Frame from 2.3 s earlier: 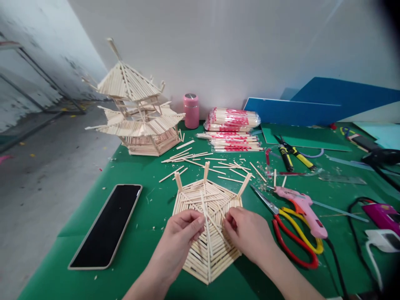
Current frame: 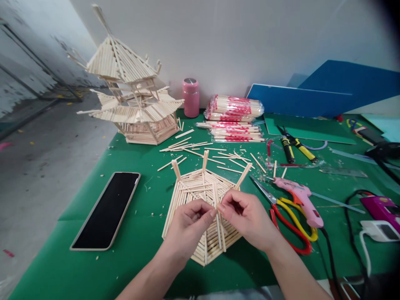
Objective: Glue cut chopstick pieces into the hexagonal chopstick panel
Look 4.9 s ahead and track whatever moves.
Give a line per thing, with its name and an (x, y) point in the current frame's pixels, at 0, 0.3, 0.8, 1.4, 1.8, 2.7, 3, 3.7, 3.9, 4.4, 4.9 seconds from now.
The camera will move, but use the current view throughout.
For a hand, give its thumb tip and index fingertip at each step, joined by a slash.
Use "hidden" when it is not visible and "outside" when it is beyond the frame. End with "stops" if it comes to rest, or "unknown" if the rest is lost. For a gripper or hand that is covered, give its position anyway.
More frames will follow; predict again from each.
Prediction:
cut wooden chopstick piece: (217, 216) (218, 216) (218, 216) (219, 216) (219, 215) (223, 216) (220, 212) (220, 206) stops
cut wooden chopstick piece: (221, 218) (221, 218) (221, 217) (222, 217) (222, 215) (225, 216) (223, 212) (223, 206) stops
left hand: (220, 211)/(218, 217) (220, 211)/(218, 218) (220, 212)/(218, 220) (221, 211)/(220, 218) (221, 210)/(220, 217) (227, 210)/(225, 223) (226, 206)/(224, 217) (223, 198)/(225, 202) (225, 198)/(226, 203) (226, 200)/(226, 206) (220, 196)/(224, 199)
right hand: (221, 208)/(226, 214) (221, 206)/(226, 216) (221, 208)/(226, 216) (221, 207)/(226, 215) (224, 202)/(225, 206) (220, 199)/(227, 209) (224, 199)/(224, 203) (225, 241)/(229, 247) (224, 239)/(233, 247) (223, 240)/(234, 249) (235, 223)/(225, 239)

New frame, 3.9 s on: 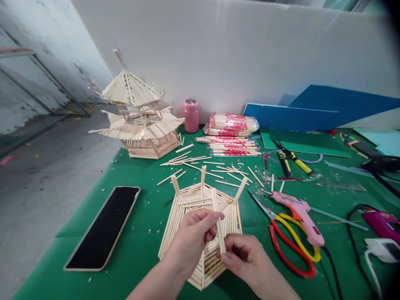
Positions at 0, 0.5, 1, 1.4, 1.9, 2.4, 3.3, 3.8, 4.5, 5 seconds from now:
left hand: (221, 214)/(224, 219) (222, 216)/(223, 222) (217, 211)/(221, 215) (218, 211)/(223, 214) (219, 211)/(224, 215) (220, 213)/(225, 216) (224, 219)/(230, 224) (229, 224)/(234, 235) (231, 231)/(234, 245) (232, 234)/(237, 246)
right hand: (221, 257)/(230, 267) (220, 258)/(232, 269) (232, 240)/(222, 258) (232, 251)/(218, 261) (233, 249)/(222, 269) (232, 252)/(221, 275) (233, 248)/(225, 268) (232, 251)/(227, 257) (231, 260)/(228, 264) (230, 263)/(228, 269)

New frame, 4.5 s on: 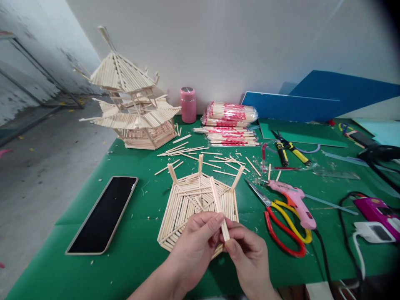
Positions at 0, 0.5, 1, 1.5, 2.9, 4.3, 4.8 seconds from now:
cut wooden chopstick piece: (218, 208) (218, 209) (218, 208) (229, 227) (225, 225) (224, 236) (228, 230)
cut wooden chopstick piece: (221, 208) (221, 209) (220, 208) (232, 228) (228, 226) (227, 237) (231, 231)
left hand: (226, 215)/(229, 228) (226, 218)/(232, 229) (225, 219)/(219, 238) (237, 239)/(233, 254) (237, 226)/(238, 242) (237, 220)/(239, 240) (240, 222)/(238, 246)
right hand: (226, 241)/(222, 246) (225, 245)/(223, 250) (239, 223)/(231, 220) (234, 207)/(231, 218) (229, 219)/(225, 216) (241, 210)/(232, 208) (243, 210)/(235, 210)

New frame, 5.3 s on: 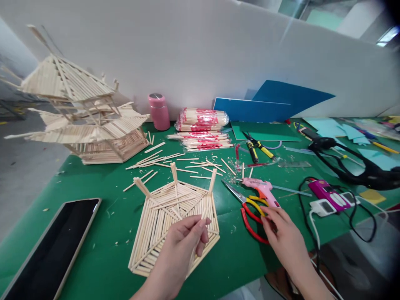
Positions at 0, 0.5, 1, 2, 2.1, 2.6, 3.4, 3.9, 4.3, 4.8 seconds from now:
scissors with red and yellow handles: (246, 203) (247, 207) (246, 232) (227, 237) (227, 237) (228, 242) (230, 252) (230, 257) (231, 258) (233, 260)
cut wooden chopstick piece: (196, 241) (194, 251) (191, 241) (185, 235) (185, 235) (187, 238) (190, 243) hidden hidden hidden
cut wooden chopstick piece: (198, 242) (196, 252) (193, 242) (187, 236) (187, 236) (189, 239) (192, 243) hidden hidden hidden
left hand: (209, 220)/(211, 235) (207, 225)/(211, 238) (205, 225)/(205, 246) (196, 230)/(201, 244) (196, 231)/(202, 243) (195, 234)/(200, 250) (197, 239)/(200, 258) (197, 243)/(207, 254) (199, 247)/(212, 259) (200, 250)/(211, 262)
right hand: (266, 218)/(261, 210) (264, 215)/(260, 215) (250, 259)/(244, 218) (240, 278)/(234, 223) (240, 279)/(233, 223) (240, 279)/(233, 227) (238, 282)/(230, 241) (232, 294)/(225, 247) unknown

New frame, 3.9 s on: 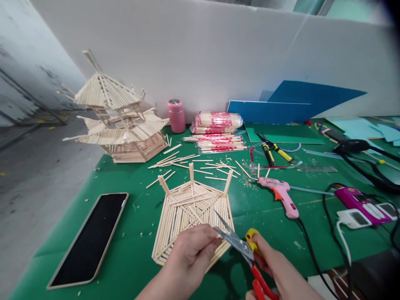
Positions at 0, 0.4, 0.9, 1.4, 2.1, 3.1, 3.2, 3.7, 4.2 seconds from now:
scissors with red and yellow handles: (250, 254) (251, 256) (252, 258) (262, 247) (258, 253) (257, 257) (257, 258) (261, 265) (270, 214)
cut wooden chopstick piece: hidden hidden hidden (217, 238) hidden (219, 241) (219, 242) (221, 246) (220, 239)
cut wooden chopstick piece: hidden hidden hidden (218, 240) hidden (220, 242) (221, 243) (223, 247) (221, 241)
left hand: (215, 239)/(226, 251) (219, 243)/(231, 256) (219, 245)/(230, 258) (225, 234)/(220, 260) (226, 239)/(233, 250) (224, 240)/(230, 257) (224, 240)/(231, 254) (224, 244)/(231, 257) (225, 240)/(230, 252)

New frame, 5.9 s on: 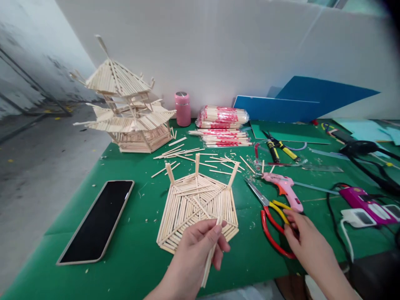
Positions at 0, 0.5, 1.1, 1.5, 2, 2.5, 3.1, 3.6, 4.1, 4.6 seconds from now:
scissors with red and yellow handles: (268, 205) (292, 212) (249, 235) (250, 235) (251, 238) (248, 236) (244, 235) (247, 236) stops
cut wooden chopstick piece: (209, 254) (207, 239) (208, 223) (207, 219) hidden hidden hidden hidden hidden hidden
cut wooden chopstick piece: (212, 255) (210, 240) (209, 224) (209, 219) hidden hidden hidden hidden hidden hidden
left hand: (224, 224)/(229, 232) (222, 215)/(225, 224) (218, 213)/(223, 221) (213, 218)/(221, 227) (213, 219)/(221, 231) (211, 222)/(221, 231) (211, 223)/(220, 229) (213, 223)/(221, 235) (216, 223)/(223, 238) (229, 236)/(241, 252)
right hand: (288, 224)/(284, 213) (306, 233)/(294, 218) (263, 267)/(255, 224) (264, 269)/(254, 226) (260, 273)/(251, 235) (256, 272)/(250, 230) (254, 264)/(247, 227) (253, 266)/(246, 244) (255, 268)/(246, 242) (254, 263)/(246, 245)

